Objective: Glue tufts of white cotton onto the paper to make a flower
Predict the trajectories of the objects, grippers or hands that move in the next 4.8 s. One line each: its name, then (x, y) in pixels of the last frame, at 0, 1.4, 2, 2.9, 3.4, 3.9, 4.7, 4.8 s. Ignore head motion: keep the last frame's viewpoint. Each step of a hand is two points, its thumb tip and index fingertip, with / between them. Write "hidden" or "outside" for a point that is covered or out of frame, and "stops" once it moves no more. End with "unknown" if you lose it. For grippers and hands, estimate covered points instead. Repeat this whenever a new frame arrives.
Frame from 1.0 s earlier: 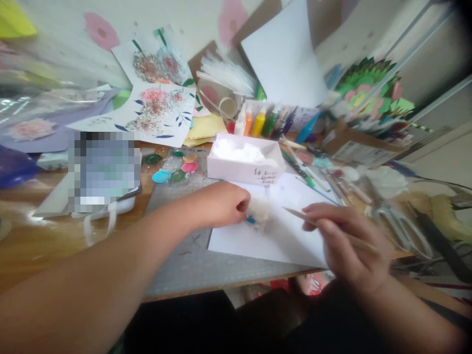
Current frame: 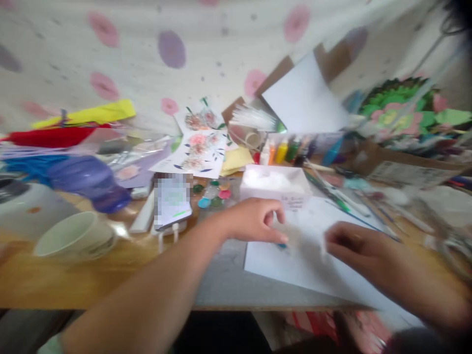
thin wooden stick: hidden (321, 246) hidden hidden hidden (305, 245) (318, 253) (313, 260)
fluffy white flower ball: (292, 239) (293, 233) (293, 235) (294, 233) (294, 234) (292, 228) (291, 231) (290, 232)
small white tissue square: hidden hidden hidden (326, 226) (329, 225) (288, 249) hidden hidden
left hand: (291, 245)/(285, 227) (288, 242)/(282, 240) (286, 255)/(279, 237) (285, 233)/(276, 233) (286, 232)/(277, 232) (284, 234)/(278, 231) (280, 246)/(277, 233) (281, 246)/(278, 233)
right hand: (322, 245)/(326, 254) (303, 244)/(299, 246) (301, 225)/(299, 236) (341, 234)/(336, 220) (347, 222)/(346, 230) (294, 250)/(295, 259) (311, 254)/(302, 251) (301, 258)/(294, 254)

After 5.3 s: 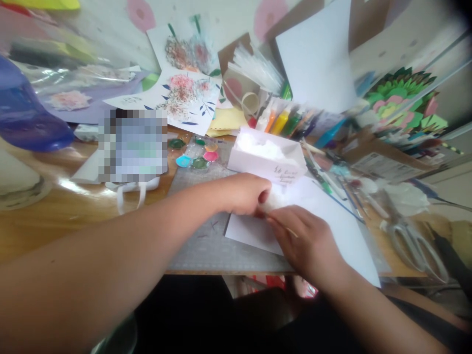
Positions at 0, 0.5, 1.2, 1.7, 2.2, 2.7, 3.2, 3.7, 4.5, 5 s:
thin wooden stick: (280, 224) (342, 215) (308, 227) (298, 221) (316, 226) (305, 222) (296, 218) (288, 215) (294, 238) (293, 234)
small white tissue square: hidden hidden hidden hidden hidden (311, 201) (308, 215) (271, 206) hidden hidden
left hand: (264, 218)/(261, 204) (273, 229)/(262, 203) (259, 215)/(260, 204) (269, 225)/(261, 204) (262, 213)/(260, 202) (265, 210)/(260, 200) (264, 211)/(261, 201) stops
right hand: (273, 223)/(268, 223) (335, 208)/(323, 222) (293, 224)/(282, 221) (285, 225)/(278, 216) (300, 226)/(289, 225) (327, 202)/(321, 194) (316, 220)/(318, 221) (278, 215)/(278, 217) (282, 235)/(276, 231) (281, 225)/(275, 226)

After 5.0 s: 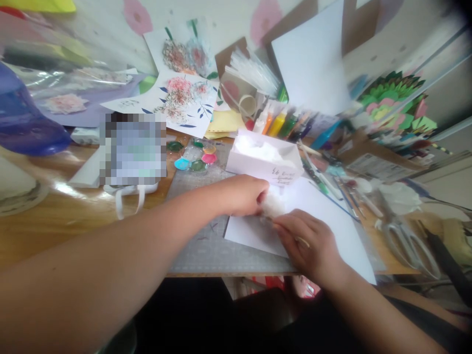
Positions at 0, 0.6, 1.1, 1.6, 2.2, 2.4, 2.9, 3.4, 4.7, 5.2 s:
thin wooden stick: (291, 234) (346, 210) hidden hidden (331, 222) (318, 257) (299, 239) (305, 246) (316, 233) (312, 227)
small white tissue square: hidden hidden (294, 197) (280, 230) hidden hidden hidden hidden hidden hidden
right hand: (280, 226)/(274, 227) (337, 193)/(326, 211) (296, 194)/(296, 193) (288, 221)/(291, 222) (336, 210)/(302, 213) (305, 250)/(293, 245) (287, 238)/(282, 235) (287, 242)/(275, 239) (294, 228)/(287, 222) (296, 226)/(290, 223)

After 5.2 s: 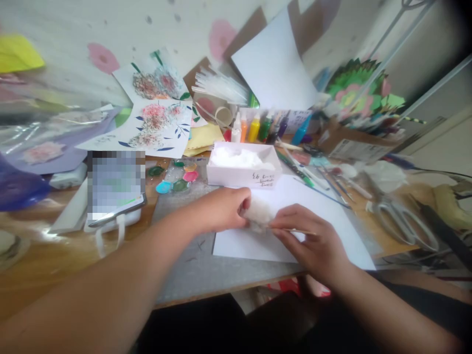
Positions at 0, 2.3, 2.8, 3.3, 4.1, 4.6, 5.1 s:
thin wooden stick: (291, 229) hidden hidden hidden (276, 263) (268, 255) (301, 266)

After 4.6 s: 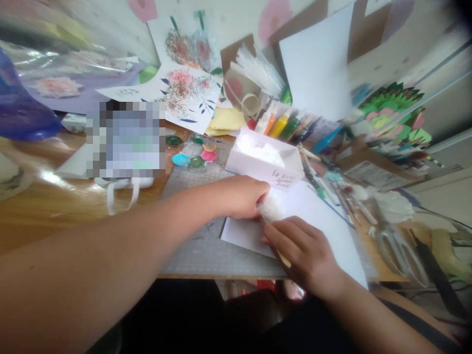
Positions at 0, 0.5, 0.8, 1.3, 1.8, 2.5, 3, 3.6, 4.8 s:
thin wooden stick: (278, 252) (318, 270) (308, 261) (313, 262) (316, 249) (304, 247) (311, 243) (312, 256) hidden
left hand: (261, 218)/(260, 205) (267, 227)/(259, 204) (260, 215)/(259, 204) (259, 214)/(258, 204) (267, 220)/(260, 202) (265, 227)/(260, 205) (263, 225)/(260, 204) (262, 217)/(259, 204) (261, 217)/(258, 204)
right hand: (270, 242)/(263, 236) (300, 258)/(294, 247) (292, 253)/(287, 241) (295, 253)/(288, 243) (297, 246)/(290, 235) (291, 244)/(283, 234) (296, 239)/(288, 230) (293, 249)/(286, 237) (292, 240)/(291, 232)

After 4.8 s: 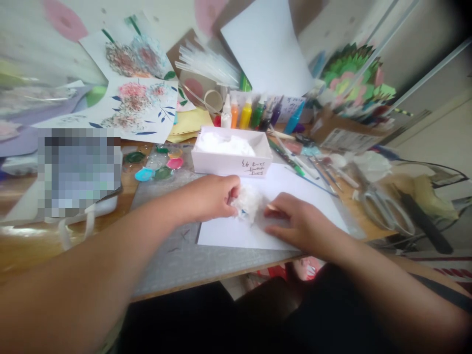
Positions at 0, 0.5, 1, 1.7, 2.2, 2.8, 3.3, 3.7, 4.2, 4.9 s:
thin wooden stick: hidden hidden hidden (268, 239) (263, 221) (468, 205) (387, 196) (367, 220) (302, 114) hidden
left hand: (236, 213)/(232, 201) (231, 211)/(233, 200) (235, 214)/(234, 200) (234, 215)/(233, 202) (231, 219)/(234, 206) (253, 197)/(252, 197) (246, 210)/(249, 200) (247, 208)/(249, 196) (245, 183)/(248, 186) (237, 168)/(236, 163)
right hand: (271, 227)/(270, 220) (254, 212)/(259, 216) (260, 209)/(256, 205) (257, 232)/(243, 225) (250, 220)/(241, 219) (434, 200)/(421, 216) (365, 197)/(346, 198) (353, 233)/(343, 228) (296, 136)/(284, 149) (271, 145)/(269, 146)

